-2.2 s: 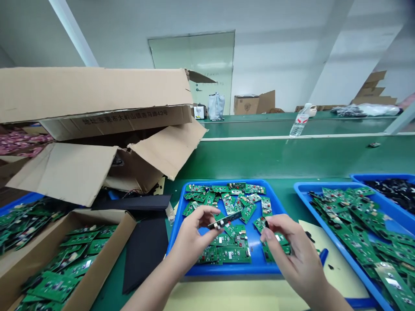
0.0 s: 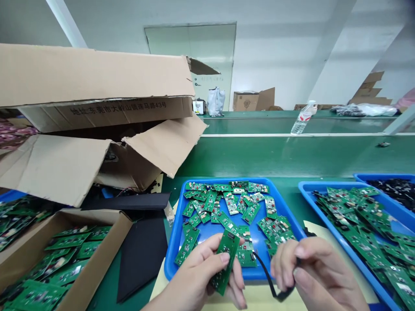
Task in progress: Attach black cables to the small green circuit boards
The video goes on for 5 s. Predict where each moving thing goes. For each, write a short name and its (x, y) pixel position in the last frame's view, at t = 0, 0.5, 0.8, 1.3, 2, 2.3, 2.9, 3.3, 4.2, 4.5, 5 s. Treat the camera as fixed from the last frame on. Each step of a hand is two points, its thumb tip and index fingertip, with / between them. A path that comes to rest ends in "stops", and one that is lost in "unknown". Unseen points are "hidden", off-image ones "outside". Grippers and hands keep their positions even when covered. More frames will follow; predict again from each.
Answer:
small green circuit board: (224, 262) (228, 269) (229, 276) (232, 281) (233, 286) (234, 287) (233, 288) (232, 286) stops
black ribbon cable: (274, 291) (286, 297) (247, 265) (248, 265) (256, 275) (259, 277) (258, 280) (258, 286) (249, 266) (250, 269) (252, 273)
left hand: (233, 254)/(237, 254) (240, 250)/(250, 269) (244, 253)/(258, 264) (241, 259)/(258, 258) (243, 260)/(255, 257) (244, 260)/(255, 259) (239, 263)/(250, 262) (239, 257)/(247, 268) (240, 256)/(247, 264) stops
right hand: (303, 268)/(299, 263) (272, 272)/(261, 262) (256, 273)/(241, 247) (249, 264)/(235, 248) (248, 265)/(234, 247) (248, 263)/(234, 247) (245, 264)/(231, 248) (245, 268)/(231, 255) (247, 265)/(230, 248) stops

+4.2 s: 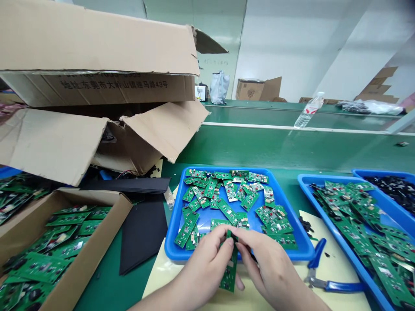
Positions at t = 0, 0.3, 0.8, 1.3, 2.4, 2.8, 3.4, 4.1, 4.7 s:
black ribbon cable: (246, 248) (248, 251) (249, 254) (249, 253) (255, 258) (256, 257) (261, 256) (253, 245) (252, 245)
left hand: (238, 238)/(244, 245) (238, 238)/(243, 244) (236, 238)/(242, 244) (237, 238)/(244, 242) (239, 243)/(247, 248) (241, 245)/(249, 251) (239, 240)/(246, 242) (236, 232)/(240, 234) (243, 241)/(245, 255)
right hand: (244, 247)/(229, 231) (244, 247)/(229, 231) (244, 248)/(229, 231) (242, 246)/(229, 230) (244, 245)/(234, 225) (246, 245)/(238, 221) (251, 244)/(248, 218) (253, 246)/(239, 238) (259, 241)/(244, 238)

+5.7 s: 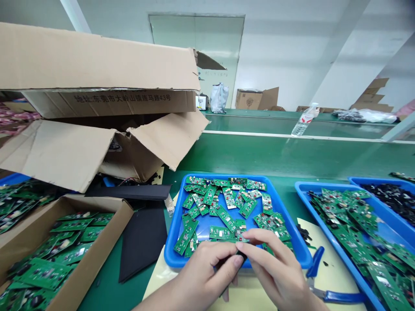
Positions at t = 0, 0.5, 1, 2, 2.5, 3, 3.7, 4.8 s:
small green circuit board: (233, 274) (233, 274) (231, 278) (229, 275) (229, 279) (233, 267) (235, 255) (240, 247)
black ribbon cable: (244, 255) (244, 256) (245, 257) (246, 251) (248, 253) (246, 251) (252, 245) (260, 261)
left hand: (243, 256)/(242, 282) (240, 250)/(235, 288) (246, 257)/(248, 277) (241, 249)/(244, 278) (239, 243)/(239, 293) (243, 249)/(238, 288) (234, 244)/(232, 279) (239, 260)/(252, 234)
right hand: (257, 254)/(239, 248) (256, 255)/(239, 249) (258, 255)/(239, 249) (257, 251)/(244, 250) (257, 249)/(245, 249) (254, 252)/(240, 250) (266, 253)/(264, 237) (261, 257)/(255, 258)

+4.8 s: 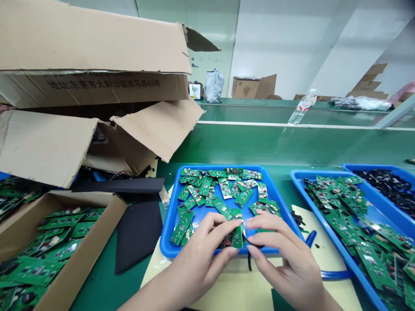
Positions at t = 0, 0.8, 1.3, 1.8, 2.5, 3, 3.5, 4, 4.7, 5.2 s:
small green circuit board: (233, 237) (228, 229) (213, 230) (200, 218) (235, 243) (237, 245) (236, 256) (234, 249) (224, 235) (234, 260)
black ribbon cable: (254, 250) (246, 249) (258, 288) (245, 273) (245, 291) (255, 295) (256, 286) (266, 253) (260, 269) (262, 249)
left hand: (233, 249)/(246, 223) (223, 236)/(234, 218) (214, 239)/(225, 221) (199, 224)/(212, 212) (222, 243)/(236, 235) (234, 251)/(238, 232) (242, 267)/(249, 248) (236, 249)/(242, 229) (232, 243)/(235, 226) (236, 257)/(250, 247)
right hand: (255, 245)/(249, 247) (251, 263)/(242, 267) (298, 250)/(260, 226) unknown

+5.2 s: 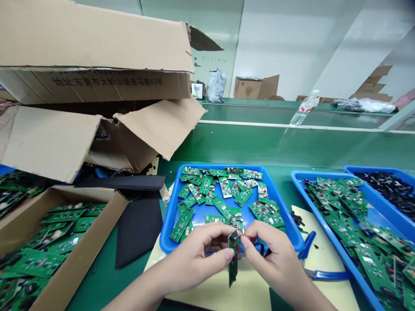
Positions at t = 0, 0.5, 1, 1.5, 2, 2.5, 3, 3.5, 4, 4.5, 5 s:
small green circuit board: (233, 257) (221, 253) (221, 254) (224, 253) (224, 255) (223, 254) (213, 234) (227, 227) (235, 237) stops
black ribbon cable: (260, 247) (255, 253) (260, 250) (260, 248) (260, 246) (253, 242) (246, 210) (230, 236) (255, 224) (244, 216) (250, 220)
left hand: (234, 254)/(249, 245) (233, 228)/(243, 239) (233, 225)/(238, 247) (236, 235)/(236, 256) (237, 237)/(226, 266) (232, 242)/(217, 269) (215, 220)/(216, 249) (221, 232)/(238, 214) (225, 239)/(247, 222) (225, 242)/(245, 224) (227, 248)/(252, 226)
right hand: (244, 238)/(247, 253) (239, 242)/(239, 253) (243, 239)/(241, 248) (245, 237)/(242, 244) (247, 235)/(239, 239) (250, 238)/(235, 229) (332, 215)/(318, 192) (246, 247)/(236, 239) (241, 241)/(236, 241) (241, 241)/(234, 246) (244, 243)/(240, 253)

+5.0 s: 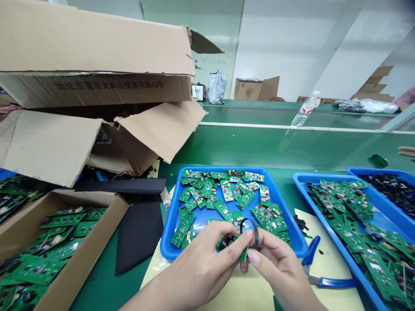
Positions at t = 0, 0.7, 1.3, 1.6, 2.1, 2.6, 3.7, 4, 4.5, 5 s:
small green circuit board: (239, 245) (236, 242) (213, 231) (228, 237) (238, 244) (237, 255) (235, 259) (235, 260) (326, 205) hidden
black ribbon cable: (254, 225) (256, 227) outside outside (257, 310) (274, 307) (265, 191) (239, 201) (346, 168) (413, 207)
left hand: (231, 255)/(256, 233) (229, 249)/(245, 231) (209, 232)/(223, 220) (218, 245)/(237, 240) (229, 246)/(239, 234) (245, 268)/(245, 243) (245, 253)/(253, 238) (245, 252)/(247, 245) (228, 230)/(232, 221) (196, 208)/(204, 202)
right hand: (247, 250)/(244, 260) (254, 252)/(250, 256) (317, 280)/(286, 273) (279, 231)/(257, 245) (240, 255)/(240, 277) (240, 256)/(248, 276) (255, 227)/(267, 189) (240, 232)/(246, 197) (338, 201)/(358, 172) unknown

